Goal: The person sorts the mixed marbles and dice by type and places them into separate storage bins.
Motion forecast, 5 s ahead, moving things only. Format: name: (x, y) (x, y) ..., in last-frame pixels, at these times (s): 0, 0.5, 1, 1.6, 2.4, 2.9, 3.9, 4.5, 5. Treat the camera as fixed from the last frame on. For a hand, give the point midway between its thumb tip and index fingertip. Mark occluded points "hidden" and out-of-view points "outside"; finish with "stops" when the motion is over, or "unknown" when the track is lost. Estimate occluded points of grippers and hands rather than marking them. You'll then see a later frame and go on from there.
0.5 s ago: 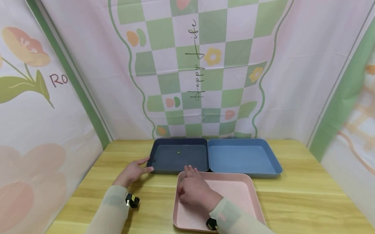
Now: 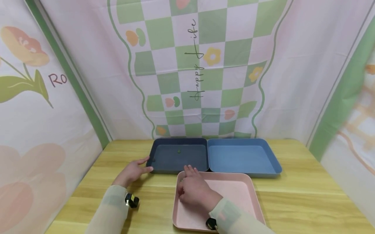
dark glass marble: hidden hidden hidden (185, 175) (194, 157) (195, 160) (195, 160) hidden hidden
right hand: (188, 198) (188, 197) (188, 197) (192, 178) (201, 156) (204, 150) (206, 147) (198, 155) (192, 183)

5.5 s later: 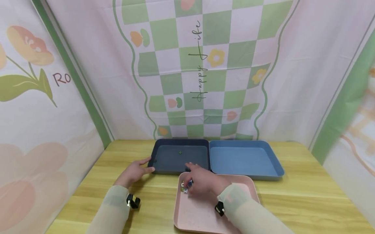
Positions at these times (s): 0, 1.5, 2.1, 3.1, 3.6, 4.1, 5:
white die: (186, 190) (188, 192) (188, 189) (207, 157) (221, 150) (224, 150) (222, 156)
right hand: (195, 191) (196, 195) (196, 190) (213, 157) (227, 149) (231, 148) (230, 147)

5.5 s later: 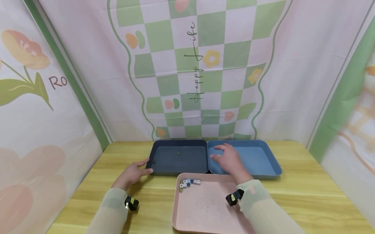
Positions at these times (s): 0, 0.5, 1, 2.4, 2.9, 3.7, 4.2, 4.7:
right hand: (220, 151) (217, 154) (208, 162) (189, 193) (189, 194) (190, 197) (189, 200) (188, 212)

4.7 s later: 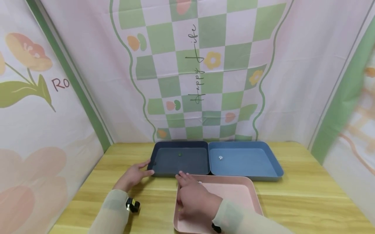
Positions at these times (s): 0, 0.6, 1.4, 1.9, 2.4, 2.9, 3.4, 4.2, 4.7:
yellow glass marble: hidden hidden (189, 179) (196, 166) (195, 168) hidden hidden hidden hidden
right hand: (189, 213) (188, 205) (196, 179) (203, 164) (204, 156) (203, 159) (199, 171) (196, 189) (198, 192)

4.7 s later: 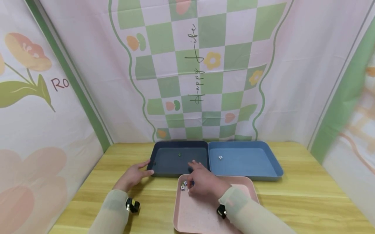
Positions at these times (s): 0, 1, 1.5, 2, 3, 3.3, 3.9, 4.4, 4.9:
white die: (187, 187) (190, 182) (204, 162) (220, 151) (224, 175) (224, 175) (224, 175) hidden hidden
right hand: (198, 192) (199, 183) (212, 163) (226, 150) (229, 146) (225, 148) (216, 158) (215, 179) (218, 184)

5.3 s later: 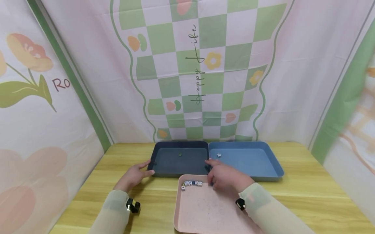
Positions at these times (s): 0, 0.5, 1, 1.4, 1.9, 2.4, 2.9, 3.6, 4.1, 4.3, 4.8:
blue glass marble: (212, 184) (212, 183) (209, 184) (207, 184) (201, 170) (199, 161) (198, 159) hidden hidden hidden hidden
right hand: (220, 186) (221, 185) (219, 187) (216, 183) (209, 171) (206, 161) (205, 159) (207, 157) (206, 163) (204, 169) (207, 182)

